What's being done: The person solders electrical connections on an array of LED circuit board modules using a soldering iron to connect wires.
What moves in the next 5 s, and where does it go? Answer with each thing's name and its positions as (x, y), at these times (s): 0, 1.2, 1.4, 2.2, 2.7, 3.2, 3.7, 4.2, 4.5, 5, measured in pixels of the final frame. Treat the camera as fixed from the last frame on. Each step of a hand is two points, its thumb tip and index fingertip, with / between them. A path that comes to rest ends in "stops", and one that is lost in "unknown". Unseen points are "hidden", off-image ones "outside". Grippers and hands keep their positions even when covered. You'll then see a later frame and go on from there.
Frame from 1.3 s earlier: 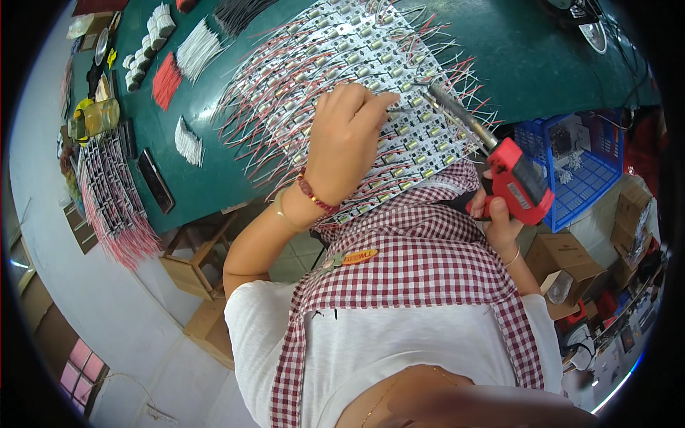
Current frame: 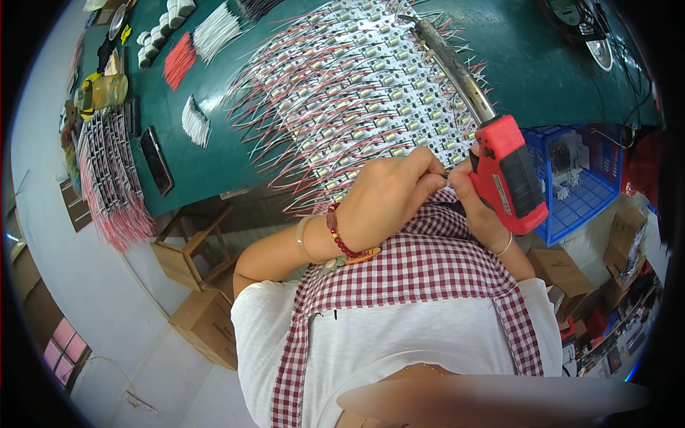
red and black soldering gun: (500, 166) (503, 187) (498, 190) (509, 193) (501, 186) (510, 191) (501, 200) (502, 203) stops
left hand: (436, 179)/(435, 173) (397, 116)/(408, 105) (394, 116)/(411, 102) (395, 115)/(411, 102) (396, 113)/(410, 101) (397, 112)/(409, 103) (402, 128)/(418, 116) (402, 128)/(417, 116) (401, 127)/(414, 116) (404, 142)/(420, 131)
right hand: (449, 175)/(456, 170) (480, 202)/(482, 183) (477, 202)/(478, 191) (482, 206)/(485, 180) (476, 203)/(479, 186) (485, 209)/(486, 177) (479, 217)/(480, 193) (479, 217)/(478, 202) (476, 216)/(474, 212) (481, 220)/(478, 218)

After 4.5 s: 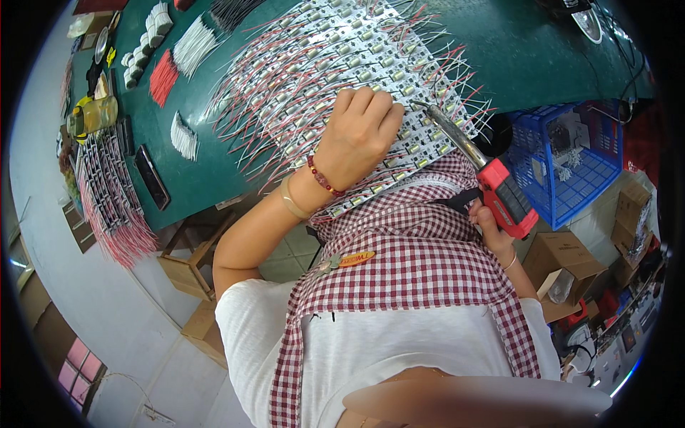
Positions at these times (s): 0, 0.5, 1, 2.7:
red and black soldering gun: (501, 193) (506, 195) (497, 199) (509, 179)
left hand: (388, 123)/(400, 110) (392, 139)/(407, 125) (389, 137)/(406, 121) (393, 133)/(406, 120)
right hand: (475, 208)/(473, 204) (480, 212)/(477, 210) (475, 214)/(474, 210) (486, 199)/(483, 194)

